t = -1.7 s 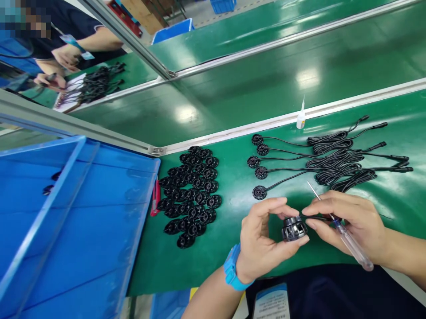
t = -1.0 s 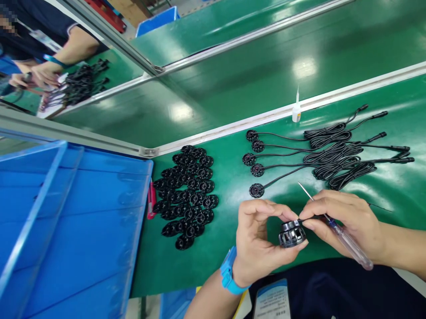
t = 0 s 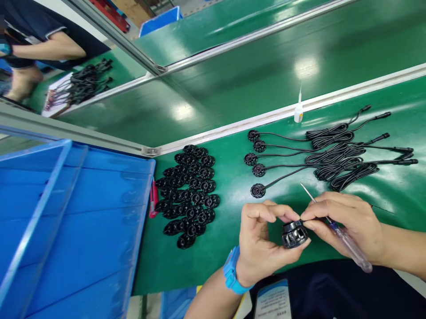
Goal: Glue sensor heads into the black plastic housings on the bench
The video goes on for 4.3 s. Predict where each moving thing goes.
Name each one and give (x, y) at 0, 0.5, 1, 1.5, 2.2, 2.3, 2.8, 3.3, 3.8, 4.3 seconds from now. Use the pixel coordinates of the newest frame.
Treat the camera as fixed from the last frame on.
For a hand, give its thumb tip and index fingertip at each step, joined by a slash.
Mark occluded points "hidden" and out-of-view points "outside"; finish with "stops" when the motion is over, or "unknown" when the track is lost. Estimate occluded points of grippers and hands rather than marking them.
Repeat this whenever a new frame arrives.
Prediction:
black round sensor head with cable: (294, 234) (296, 237) (298, 239) (299, 238) (295, 238) (294, 237) (294, 237) (296, 230) (291, 224) (293, 227)
clear-handled screwdriver: (339, 233) (341, 235) (341, 235) (342, 235) (342, 236) (342, 236) (343, 236) (350, 237) stops
left hand: (307, 240)/(273, 225) (310, 239)/(279, 234) (309, 239)/(293, 245) (310, 239)/(293, 245) (308, 239)/(276, 249) (308, 239)/(277, 248) (306, 237)/(275, 241) (318, 268)/(285, 213) (305, 247)/(277, 214) (312, 250)/(291, 212)
right hand: (306, 223)/(306, 223) (309, 225)/(307, 225) (309, 223)/(306, 224) (309, 223)/(306, 223) (310, 224)/(306, 223) (310, 224)/(307, 223) (310, 226)/(308, 225) (313, 224)/(312, 223) (313, 228)/(313, 223) (313, 222)/(312, 220)

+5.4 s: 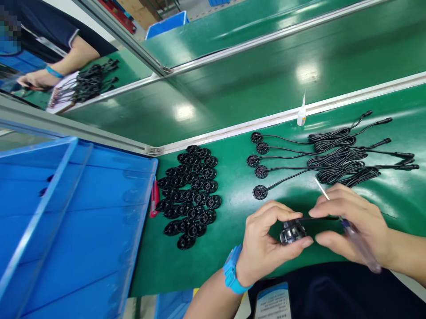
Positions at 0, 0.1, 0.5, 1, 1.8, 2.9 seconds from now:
black round sensor head with cable: (292, 231) (292, 230) (293, 232) (294, 233) (295, 234) (283, 225)
clear-handled screwdriver: (351, 232) (373, 250) (364, 267) (359, 264) (358, 266) outside
left hand: (318, 245)/(302, 223) (317, 243)/(302, 222) (319, 247)/(304, 224) (320, 247)/(304, 225) (320, 249)/(304, 226) (298, 226)/(293, 212)
right hand: (323, 242)/(316, 224) (356, 274)/(324, 240) (373, 300)/(330, 265) (365, 290)/(330, 264) (367, 288)/(334, 267) (384, 200)/(366, 193)

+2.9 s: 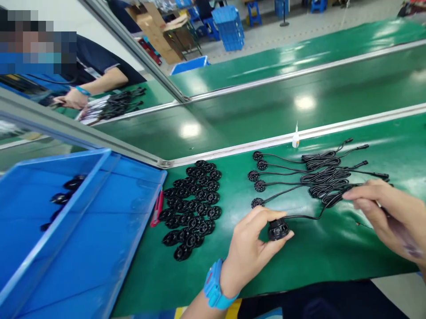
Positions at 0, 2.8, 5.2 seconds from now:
clear-handled screwdriver: (403, 237) (236, 157) (265, 203)
left hand: (290, 232)/(286, 218) (209, 184)/(207, 180) (277, 211)/(264, 204)
right hand: (358, 208)/(344, 202) outside (336, 192)/(341, 185)

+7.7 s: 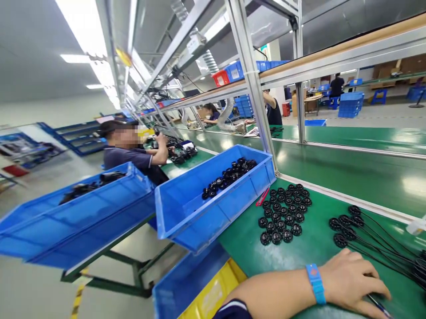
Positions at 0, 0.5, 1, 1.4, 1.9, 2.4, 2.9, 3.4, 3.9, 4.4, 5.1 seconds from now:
black round sensor head with cable: hidden (399, 280) (397, 279) (401, 286) (397, 284) (390, 283) (388, 281) (394, 277) stops
small white glue bottle: (416, 226) (416, 226) (416, 226) (416, 226) (416, 226) (416, 226) (416, 226) (416, 226) (416, 226) (416, 226) outside
left hand: outside/(387, 300) (415, 309)/(403, 270) (401, 290)/(394, 268) (396, 283)/(401, 275) (407, 301)/(401, 279) (398, 289)/(402, 282) (394, 296)/(397, 272) (402, 292)/(393, 269) (398, 287)/(392, 267) (403, 291)/(390, 270) (402, 286)/(393, 270)

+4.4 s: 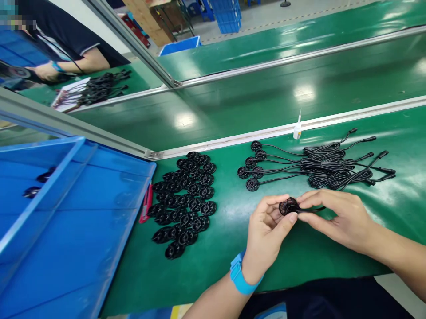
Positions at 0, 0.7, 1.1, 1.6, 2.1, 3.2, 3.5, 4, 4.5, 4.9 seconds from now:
black round sensor head with cable: (289, 207) (290, 205) (297, 209) (294, 208) (294, 208) (295, 208) (296, 210) (296, 208) (298, 212) (295, 212)
small white glue bottle: (298, 129) (314, 132) (367, 169) (360, 189) (351, 213) (343, 149) (342, 136) (297, 128) stops
left hand: (298, 214)/(288, 200) (296, 211)/(290, 196) (302, 215)/(297, 201) (298, 213)/(296, 201) (298, 212)/(295, 200) (299, 212)/(296, 202) (299, 211)/(298, 203) (299, 211)/(296, 202) (304, 218)/(297, 204) (303, 222)/(293, 208)
right hand: (306, 216)/(303, 210) (309, 135)/(313, 132) (381, 166)/(367, 164) unknown

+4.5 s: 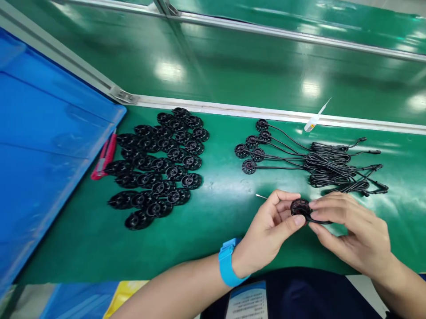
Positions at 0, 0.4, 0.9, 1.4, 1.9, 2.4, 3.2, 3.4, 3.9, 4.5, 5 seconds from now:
black round sensor head with cable: (301, 210) (298, 209) (296, 210) (293, 217) (293, 219) (300, 228) (296, 215) (296, 212) (296, 210) (293, 209) (294, 207)
left hand: (308, 218)/(300, 201) (307, 221)/(296, 204) (305, 219)/(299, 204) (303, 230)/(292, 213) (300, 238)/(292, 216) (309, 248)/(300, 228) (310, 236)/(298, 207) (313, 240)/(299, 202) (312, 232)/(300, 197) (302, 225)/(299, 193) (301, 222)/(301, 193)
right hand: (312, 226)/(312, 221) (313, 224)/(311, 223) (311, 223)/(311, 219) (309, 228)/(309, 225) (310, 233)/(315, 231) (315, 235)/(324, 244) (311, 229)/(314, 234) (312, 227)/(314, 232) (312, 226)/(311, 228) (304, 225)/(301, 214) (305, 220)/(298, 206)

